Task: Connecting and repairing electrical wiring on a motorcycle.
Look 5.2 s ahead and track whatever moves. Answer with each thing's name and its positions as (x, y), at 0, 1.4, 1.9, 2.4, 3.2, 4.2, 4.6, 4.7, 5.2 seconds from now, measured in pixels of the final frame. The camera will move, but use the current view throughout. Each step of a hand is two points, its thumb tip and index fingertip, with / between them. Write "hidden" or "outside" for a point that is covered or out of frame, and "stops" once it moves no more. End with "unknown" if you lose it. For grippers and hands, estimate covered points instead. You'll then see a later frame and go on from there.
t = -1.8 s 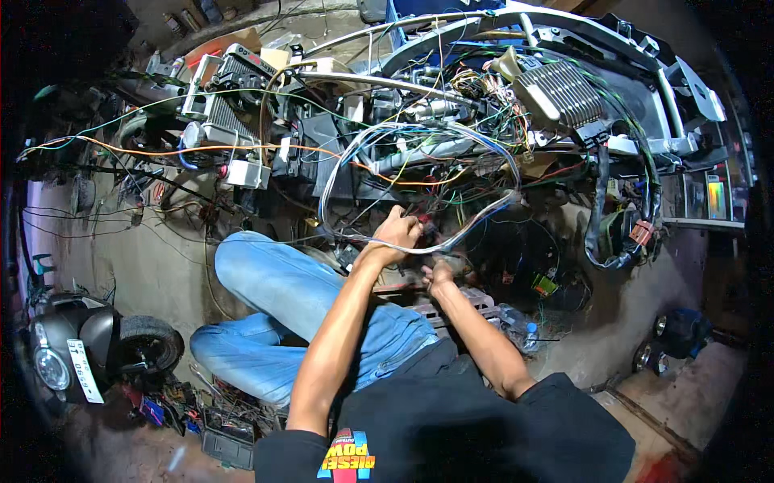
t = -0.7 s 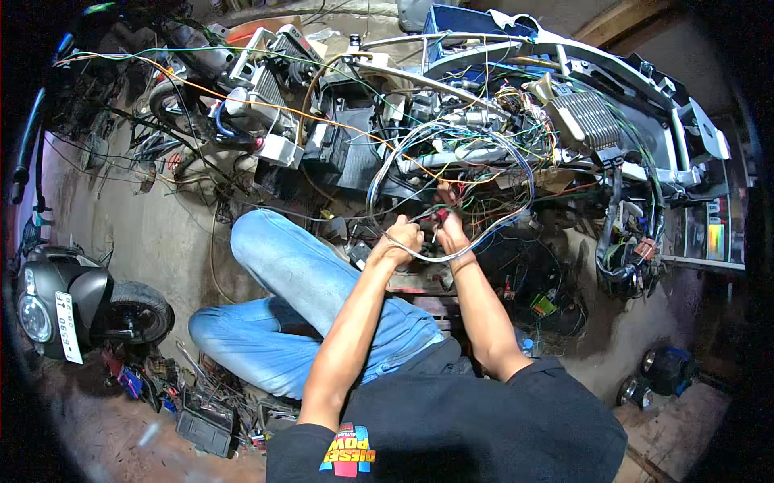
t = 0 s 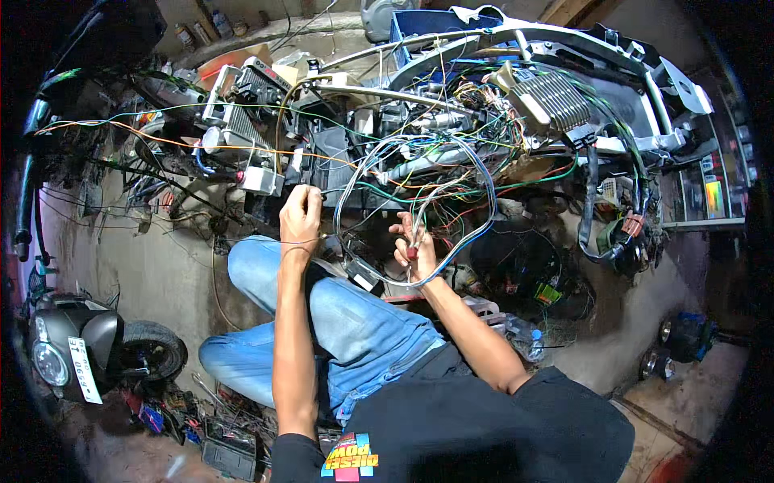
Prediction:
small teal-handled screwdriver: (409, 268) (441, 289) (456, 304) (449, 296) hidden hidden hidden hidden hidden
green wire with terminal end: (363, 187) (354, 209) (368, 216) (376, 232) (347, 212) (342, 222) (320, 209) (318, 207) (325, 217)
looped bundle of blue and white wires: (416, 209) (420, 206) (424, 215) (424, 198) (425, 197) (428, 194) (433, 186) (434, 186) (427, 190)
red connector with thin wires: (411, 254) (420, 275) (419, 282) (419, 248) stops
left hand: (316, 189)/(317, 195) (296, 192)/(298, 204) (334, 203)/(327, 206) (354, 222)/(345, 214) (335, 196)/(331, 192) (305, 189)/(306, 188) (300, 189)/(299, 192) (297, 186)/(297, 189) (302, 193)/(307, 195)
right hand: (414, 219)/(402, 214) (440, 249)/(432, 237) (445, 273)/(441, 267) (437, 281)/(432, 287) (341, 198)/(330, 194) (317, 201)/(314, 206) (306, 191)/(305, 195) (305, 192)/(304, 196) (311, 206)/(309, 213)

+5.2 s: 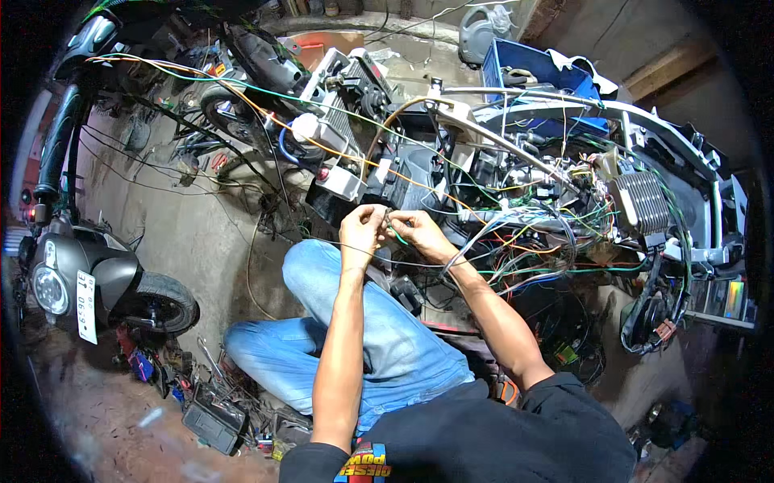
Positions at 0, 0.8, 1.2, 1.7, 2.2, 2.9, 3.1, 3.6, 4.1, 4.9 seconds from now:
green wire with terminal end: (399, 238) (403, 251) (413, 260) (412, 250) (404, 239) hidden hidden hidden hidden hidden
left hand: (383, 207)/(386, 210) (393, 228)/(392, 232) (403, 227)/(416, 249) (391, 204)/(389, 230) (384, 188)/(392, 198) (376, 190)/(381, 194) (373, 193)/(383, 193) (380, 195)/(386, 198) (385, 200)/(382, 204) (391, 209)/(386, 204)
right hand: (390, 224)/(384, 229) (403, 244)/(396, 235) (406, 246)/(409, 240) (415, 222)/(411, 211) (397, 193)/(399, 196) (386, 188)/(392, 187) (387, 188)/(390, 188) (385, 188)/(392, 186) (385, 188)/(389, 185) (384, 190)/(384, 187)

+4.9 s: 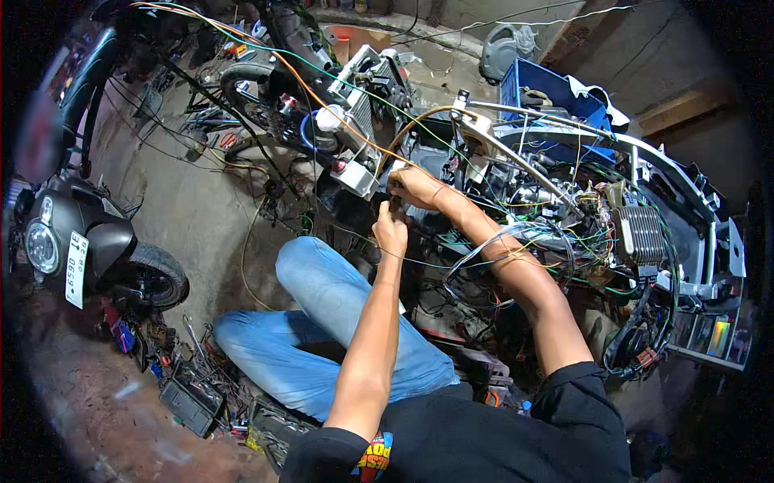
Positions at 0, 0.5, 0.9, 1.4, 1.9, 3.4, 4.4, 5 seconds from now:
small teal-handled screwdriver: hidden hidden hidden (384, 166) (383, 167) (384, 184) (379, 166) (380, 160)
right hand: (393, 191)/(394, 188) (396, 192)/(395, 187) (392, 177)/(397, 169) (381, 168)/(384, 160) (381, 170)/(385, 162) (394, 197)/(390, 193) (387, 169)/(396, 166) (391, 171)/(398, 169)

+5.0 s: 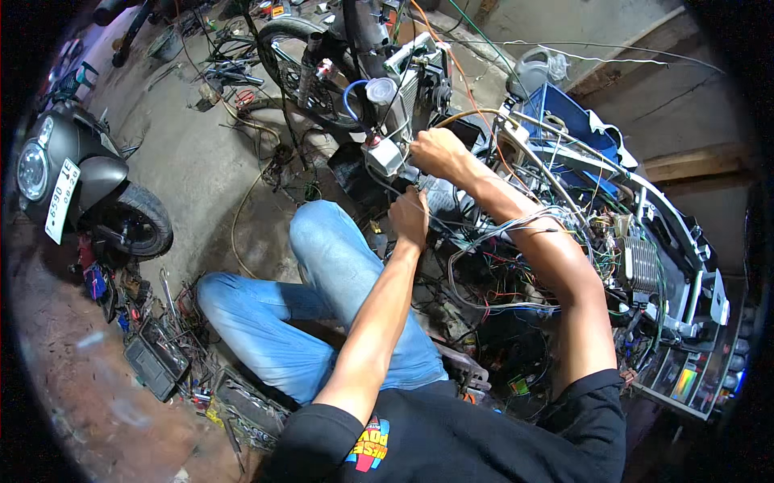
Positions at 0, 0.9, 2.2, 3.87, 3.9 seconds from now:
looped bundle of blue and white wires: (508, 256) (506, 256) (498, 251) (491, 248) (491, 249)
right hand: (419, 158)/(425, 158) (415, 163)/(420, 162) (412, 166)/(416, 163) (407, 163)/(408, 160) (407, 161)/(408, 158)

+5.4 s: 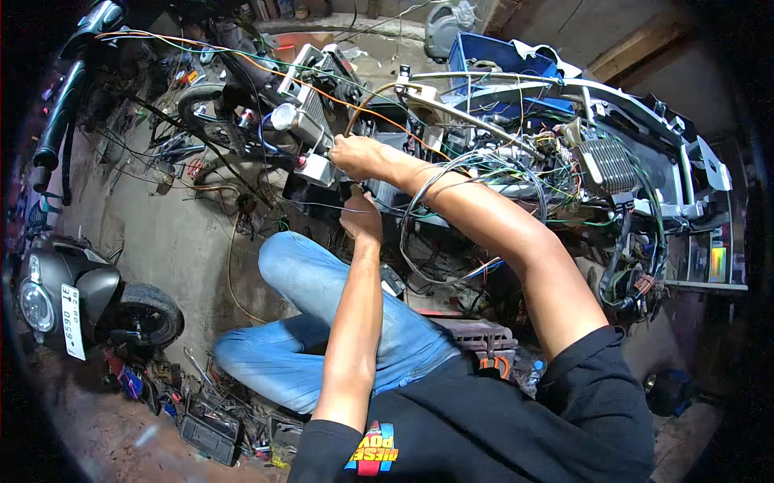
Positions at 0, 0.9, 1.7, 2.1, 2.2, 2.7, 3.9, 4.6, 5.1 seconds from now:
small teal-handled screwdriver: (331, 146) (321, 143) (366, 171) (501, 309) (506, 329) (476, 369) (422, 304) (435, 299) (441, 314)
looped bundle of blue and white wires: (469, 216) (444, 217) (471, 222) (478, 224) stops
left hand: (369, 193)/(358, 191) (371, 191)/(358, 189) (354, 177)/(355, 190) (347, 170)/(348, 189) (346, 169)/(345, 186) (340, 176)/(345, 184) (209, 340)/(203, 338) (210, 323)/(216, 326) (199, 329)/(214, 327)
right hand: (346, 168)/(344, 162) (331, 167)/(333, 165) (379, 189)/(371, 174) (504, 322)/(504, 307) (508, 343)/(509, 335) (479, 376)/(485, 365) (432, 306)/(431, 300) (440, 307)/(440, 304) (447, 320)/(445, 316)

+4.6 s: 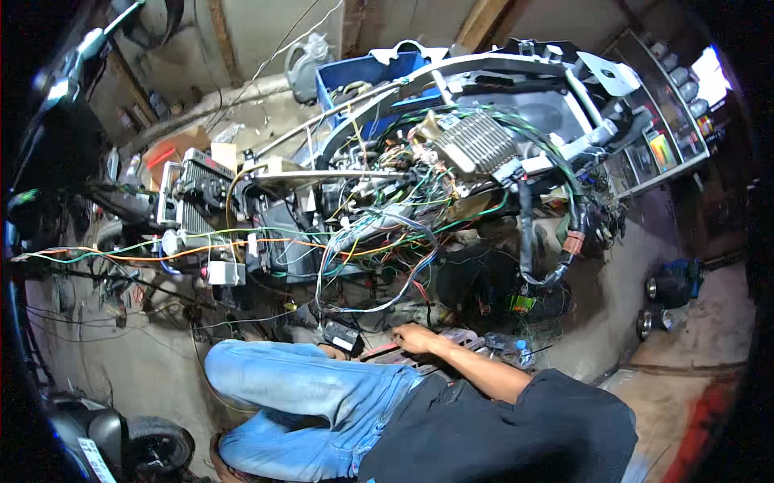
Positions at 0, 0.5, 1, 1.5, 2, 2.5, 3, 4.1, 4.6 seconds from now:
small teal-handled screwdriver: (387, 334) (400, 345) (393, 351) (388, 351) hidden hidden hidden hidden hidden
left hand: (210, 432)/(217, 433) (203, 441)/(215, 435) (206, 446)/(219, 440) (205, 441)/(212, 438) (205, 441)/(213, 440) (208, 455)/(213, 449) (207, 469)/(206, 466) outside (226, 477)/(226, 472)
right hand: (395, 340)/(395, 337) (407, 348)/(406, 345) (403, 356)/(400, 353) (401, 358)/(398, 353) (396, 339)/(392, 336) (383, 334)/(380, 327) (359, 338)/(355, 329) (336, 279)/(342, 277) (372, 258)/(371, 251)

